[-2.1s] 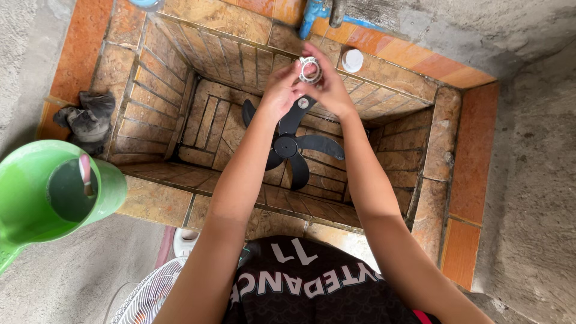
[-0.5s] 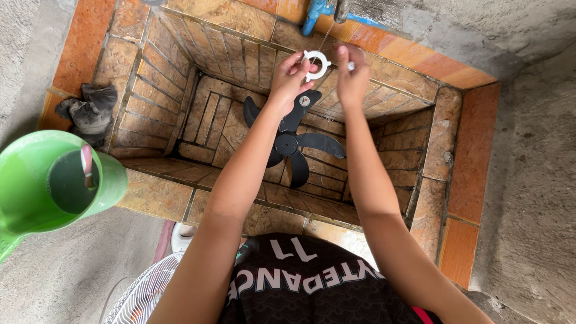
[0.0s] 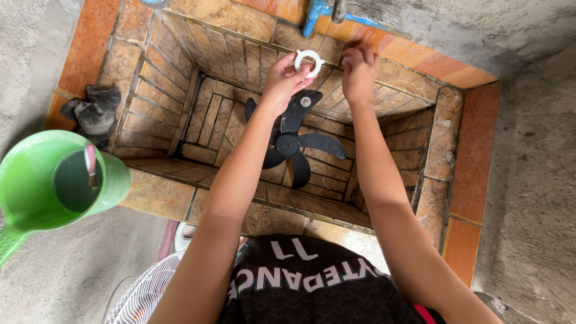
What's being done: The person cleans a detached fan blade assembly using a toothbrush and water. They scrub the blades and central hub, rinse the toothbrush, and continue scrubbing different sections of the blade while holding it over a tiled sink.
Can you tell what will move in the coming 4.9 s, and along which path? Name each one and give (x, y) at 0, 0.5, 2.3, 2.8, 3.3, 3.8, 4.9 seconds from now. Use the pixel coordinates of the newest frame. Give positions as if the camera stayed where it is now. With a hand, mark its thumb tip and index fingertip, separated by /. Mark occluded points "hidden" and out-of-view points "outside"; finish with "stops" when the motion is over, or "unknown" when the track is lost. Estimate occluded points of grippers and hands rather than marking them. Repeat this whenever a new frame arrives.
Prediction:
white plastic ring nut: (308, 64) (300, 59) (274, 81) (247, 94) (120, 216) outside outside
white round cap: (347, 61) (313, 83) hidden (320, 45) (126, 226) outside hidden
left hand: (308, 67)/(306, 54) (290, 54)/(295, 49) (274, 88)/(279, 70) (246, 105)/(247, 86) (109, 240)/(100, 220) outside outside
right hand: (347, 62)/(345, 52) (321, 57)/(311, 60) unknown

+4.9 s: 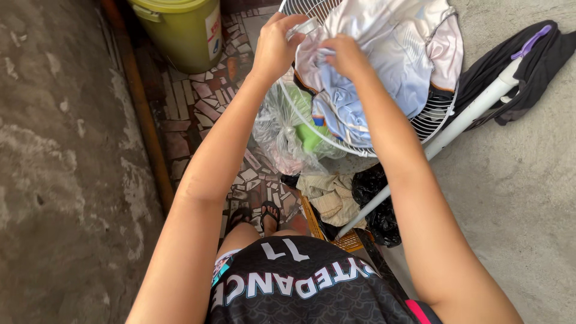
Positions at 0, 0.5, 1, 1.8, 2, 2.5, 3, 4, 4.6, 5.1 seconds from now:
white plastic ring nut: (301, 30) (321, 54) (316, 83) (336, 120) hidden hidden hidden hidden hidden hidden
white and light blue shirt: (383, 67) (425, 108) (406, 190) (406, 190) (406, 190) (406, 190) hidden hidden hidden hidden
left hand: (303, 38)/(305, 18) (309, 60)/(321, 53) (306, 79)/(317, 71) (316, 95)/(319, 89) (356, 171)/(362, 164) outside outside outside outside outside
right hand: (331, 59)/(327, 44) (423, 42)/(438, 20) (304, 101)/(323, 80) (331, 142)/(334, 122) (350, 193)/(355, 182) outside outside outside outside outside

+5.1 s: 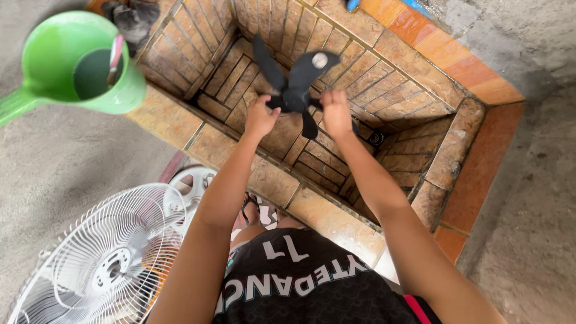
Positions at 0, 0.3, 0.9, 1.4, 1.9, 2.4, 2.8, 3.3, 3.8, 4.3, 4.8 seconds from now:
black five-blade fan propeller: (295, 99) (283, 74) (250, 146) (244, 158) (243, 161) (235, 155) (231, 154) (232, 153) (237, 156) (241, 160) (243, 160)
pink and white toothbrush: (115, 57) (115, 57) (115, 57) (115, 57) (115, 57) hidden hidden hidden hidden (255, 141) (267, 132)
left hand: (280, 110)/(269, 97) (278, 106)/(253, 75) (265, 165)/(228, 143) (257, 176)/(222, 152) (257, 178)/(221, 154) (249, 172)/(210, 148) (246, 170)/(210, 146) (251, 162)/(215, 140) (256, 168)/(221, 142) (262, 168)/(225, 147) (262, 169)/(228, 149)
right hand: (325, 103)/(323, 98) (324, 93)/(325, 92) (286, 169)/(286, 168) (276, 182)/(279, 178) (252, 159)/(258, 157) (131, 83)/(124, 83) (124, 68)/(122, 67) (122, 70)/(121, 64) unknown

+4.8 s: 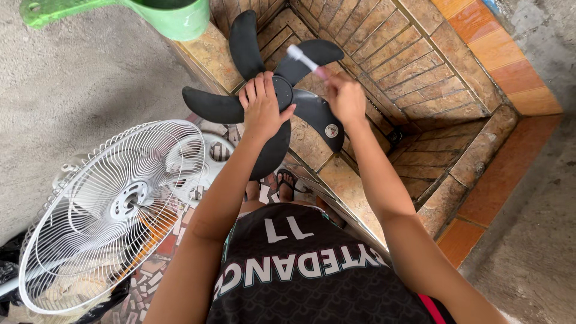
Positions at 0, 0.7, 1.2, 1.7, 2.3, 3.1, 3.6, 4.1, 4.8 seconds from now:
pink and white toothbrush: (311, 65) (304, 85) (309, 86) (319, 92) (318, 95) (314, 89) (304, 86) (319, 90) (318, 79)
right hand: (325, 85)/(318, 73) (326, 96)/(315, 83) (328, 98)/(320, 85) (332, 103)/(325, 91) (332, 107)/(323, 97) (332, 101)/(321, 92) (335, 105)/(326, 99) (334, 100)/(327, 96) (333, 94)/(327, 88)

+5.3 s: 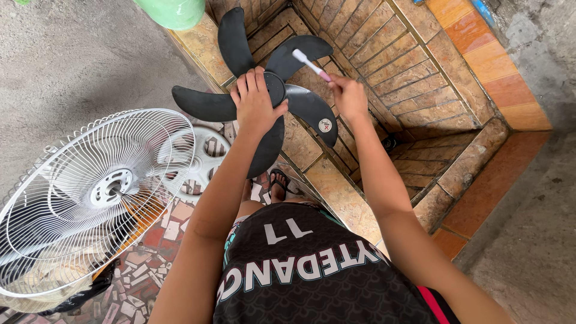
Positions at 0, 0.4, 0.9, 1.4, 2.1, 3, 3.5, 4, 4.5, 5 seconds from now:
pink and white toothbrush: (314, 67) (313, 70) (323, 76) (316, 86) (294, 88) (317, 88) (333, 78) (325, 77) (322, 65) (308, 53)
right hand: (326, 88)/(323, 81) (327, 88)/(325, 79) (334, 97)/(333, 89) (335, 100)/(330, 90) (319, 113)/(315, 100) (330, 101)/(328, 91) (340, 98)/(339, 89) (340, 96)/(338, 87) (336, 83)/(332, 75) (323, 73)/(318, 66)

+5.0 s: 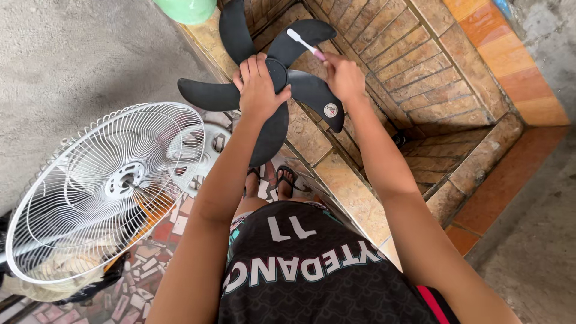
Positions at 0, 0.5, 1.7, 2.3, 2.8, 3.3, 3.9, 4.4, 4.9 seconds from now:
pink and white toothbrush: (310, 48) (299, 58) (313, 53) (317, 51) (339, 47) (334, 55) (319, 47) (300, 50) (305, 46)
right hand: (323, 67)/(319, 60) (323, 69)/(313, 58) (331, 68)/(328, 60) (335, 66)/(332, 61) (345, 69)/(342, 63) (347, 74)/(345, 67) (333, 63)/(332, 56) (317, 62)/(316, 55) (316, 64)/(314, 57)

